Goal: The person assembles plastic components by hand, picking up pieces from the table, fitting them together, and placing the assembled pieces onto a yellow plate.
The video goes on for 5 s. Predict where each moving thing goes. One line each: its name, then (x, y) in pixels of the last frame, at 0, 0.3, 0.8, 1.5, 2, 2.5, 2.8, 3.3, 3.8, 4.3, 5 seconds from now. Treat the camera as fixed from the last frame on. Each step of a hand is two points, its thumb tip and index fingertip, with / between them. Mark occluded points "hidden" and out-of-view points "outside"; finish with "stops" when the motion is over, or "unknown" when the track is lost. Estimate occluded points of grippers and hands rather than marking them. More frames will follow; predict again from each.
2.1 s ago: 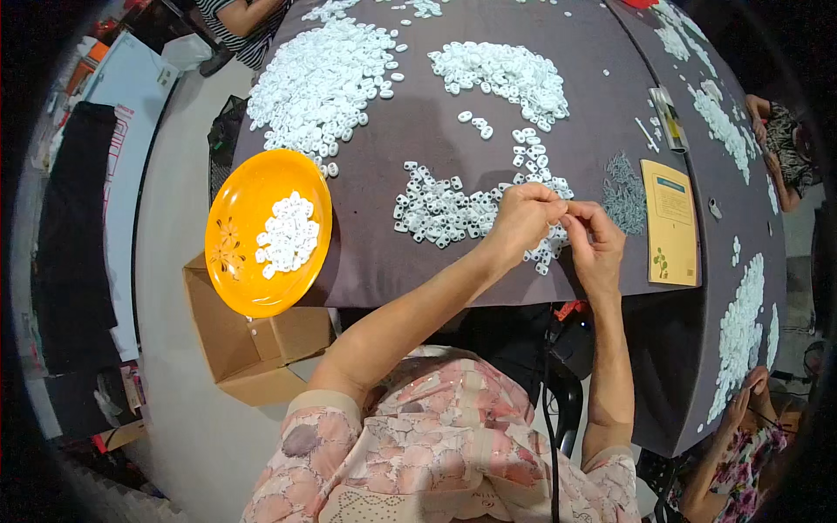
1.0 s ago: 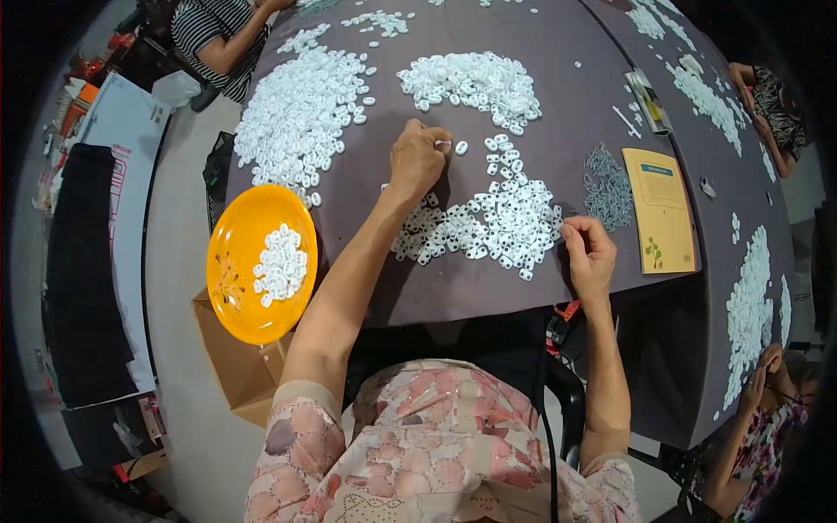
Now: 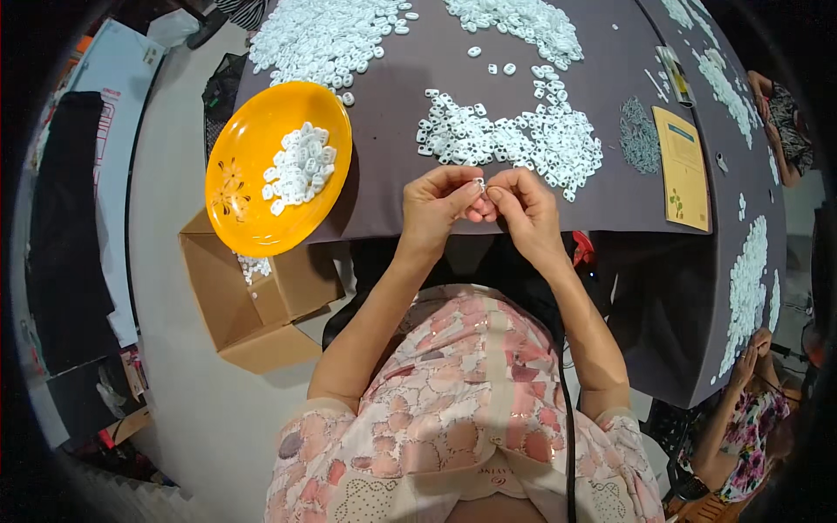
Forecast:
white oval plastic shell: (509, 68) (509, 68) (509, 68) (509, 68) (509, 68) (509, 68) (509, 68) (509, 68) (509, 68) (502, 103) (488, 167)
thin metal spring: (487, 190) (487, 189) (487, 188) hidden hidden hidden hidden hidden (480, 183) (482, 185) (476, 170)
right hand: (498, 188)/(494, 192) (496, 187)/(492, 190) (496, 185)/(492, 188) (497, 189)/(492, 191) (501, 187)/(495, 187) (498, 188)/(493, 189) (500, 189)/(493, 188) (498, 190)/(490, 191) (523, 90)/(515, 82) (518, 70)/(511, 64) (495, 171)/(490, 159)

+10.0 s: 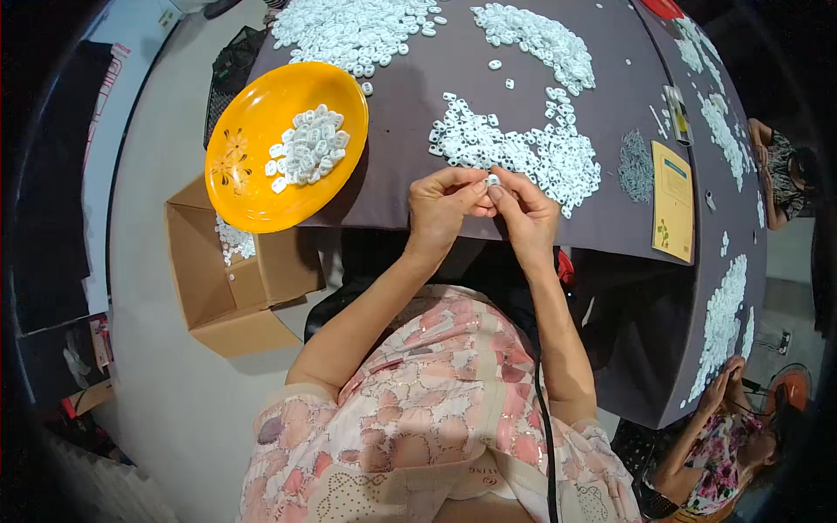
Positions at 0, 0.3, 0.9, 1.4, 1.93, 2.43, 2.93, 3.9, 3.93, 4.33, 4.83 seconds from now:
white oval plastic shell: (493, 180) (497, 185) (497, 193) (496, 200) (495, 201) (497, 199) (496, 199) hidden hidden hidden (486, 207)
left hand: (483, 180)/(487, 175) (485, 186)/(489, 179) (489, 204)/(492, 195) (489, 199)/(496, 189) (490, 202)/(494, 192) (491, 200)/(493, 194) (490, 201)/(490, 194) (486, 204)/(487, 204) (487, 204)/(486, 205) (487, 202)/(484, 202) (478, 199)/(473, 203)
right hand: (494, 189)/(492, 169) (498, 194)/(496, 175) (508, 206)/(502, 195) (511, 209)/(504, 195) (506, 209)/(503, 197) (507, 206)/(504, 194) (508, 207)/(503, 195) (505, 209)/(501, 200) (504, 209)/(501, 200) (504, 210)/(501, 198) (494, 216)/(497, 196)

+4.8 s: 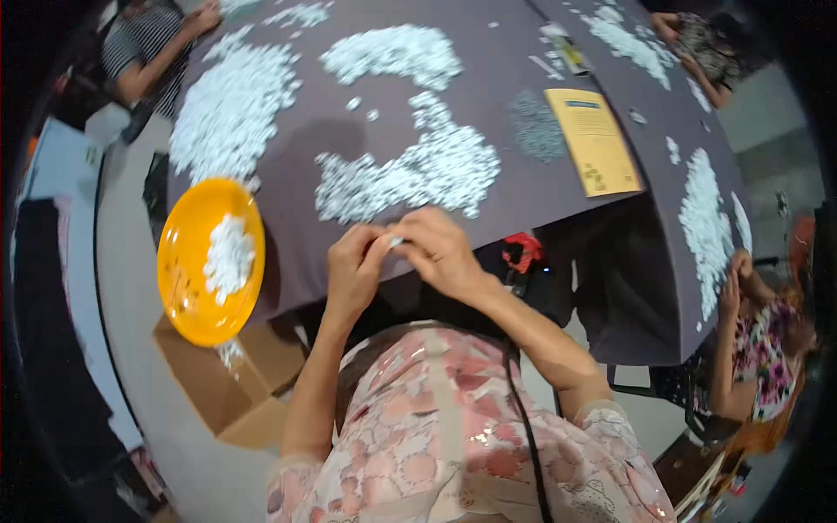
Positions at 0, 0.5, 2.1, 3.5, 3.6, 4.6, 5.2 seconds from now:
white oval plastic shell: (395, 242) (396, 235) (234, 275) hidden hidden hidden hidden
small white plastic insert: (373, 115) (373, 115) (373, 115) (373, 115) (373, 115) hidden (388, 220)
left hand: (386, 238)/(385, 242) (387, 236)/(389, 241) (231, 273)/(237, 278) (364, 104)/(357, 96) (364, 105)/(358, 96) (393, 179)/(392, 179) (388, 217)/(390, 211)
right hand: (406, 247)/(398, 229) outside (575, 162)/(569, 145) (511, 164)/(510, 156) (511, 164)/(510, 156) (462, 190)/(459, 187) (405, 211)/(403, 207)

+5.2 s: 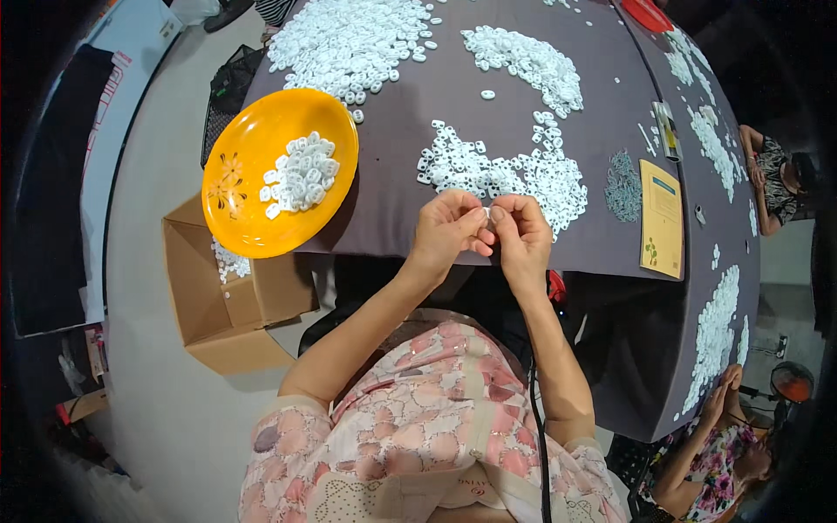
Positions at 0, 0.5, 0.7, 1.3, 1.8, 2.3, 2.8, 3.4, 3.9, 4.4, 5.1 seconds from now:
small white plastic insert: (485, 212) (473, 216) (473, 217) (473, 220) (472, 222) (478, 224) (469, 231) (461, 214) (448, 208) (450, 199) (453, 203)
white oval plastic shell: (488, 94) (488, 94) (488, 94) (488, 94) (488, 94) (488, 94) (488, 94) (488, 94) (482, 138) (474, 195) (469, 199)
thin metal spring: hidden (478, 223) (478, 225) (477, 227) (476, 228) (489, 231) (478, 235) (468, 216) (458, 209) hidden hidden
left hand: (480, 207)/(483, 204) (468, 218)/(468, 215) (469, 220)/(469, 216) (469, 224)/(471, 222) (470, 225)/(471, 224) (475, 228)/(478, 227) (465, 228)/(472, 231) (457, 214)/(462, 214) (445, 210)/(450, 206) (450, 201)/(451, 201) (451, 203)/(450, 203)
right hand: (498, 209)/(498, 205) (488, 222)/(484, 215) (487, 229)/(484, 219) (485, 231)/(483, 220) (484, 231)/(484, 221) (496, 232)/(492, 220) (486, 236)/(482, 226) (476, 218)/(477, 214) (493, 95)/(489, 90) (484, 192)/(477, 186) (476, 204)/(474, 194)

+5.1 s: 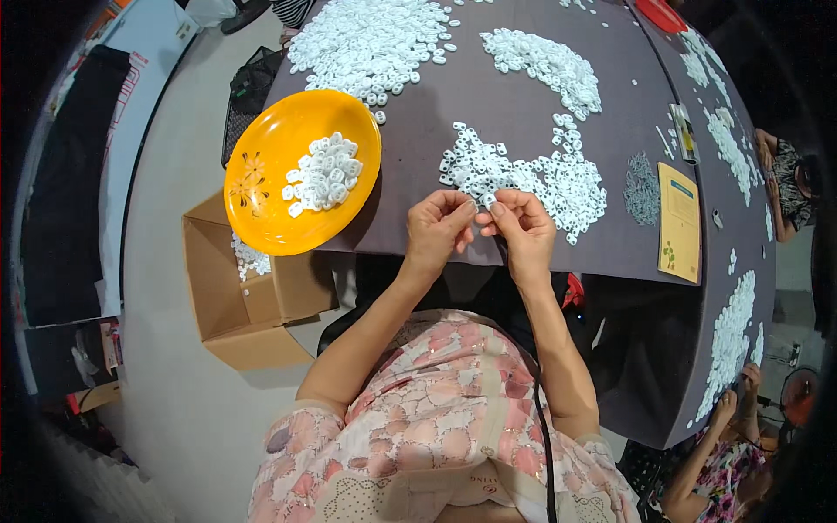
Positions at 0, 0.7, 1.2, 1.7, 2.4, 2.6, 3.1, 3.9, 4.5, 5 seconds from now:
white oval plastic shell: (489, 200) (489, 201) (486, 203) (483, 202) (489, 201) (493, 210) hidden hidden (488, 219) (483, 223)
left hand: (471, 204)/(470, 204) (473, 206)/(473, 208) (474, 205)/(475, 207) (473, 202)/(473, 202) (477, 206)/(480, 203) (480, 211)/(484, 203) (482, 224)/(486, 216) stops
right hand: (496, 205)/(494, 195) (496, 205)/(496, 194) (493, 206)/(491, 195) (483, 210)/(484, 195) (493, 211)/(493, 195) (498, 219)/(496, 206) (500, 227)/(493, 220) (503, 233)/(498, 226) (507, 225)/(500, 212) (501, 230)/(494, 220)

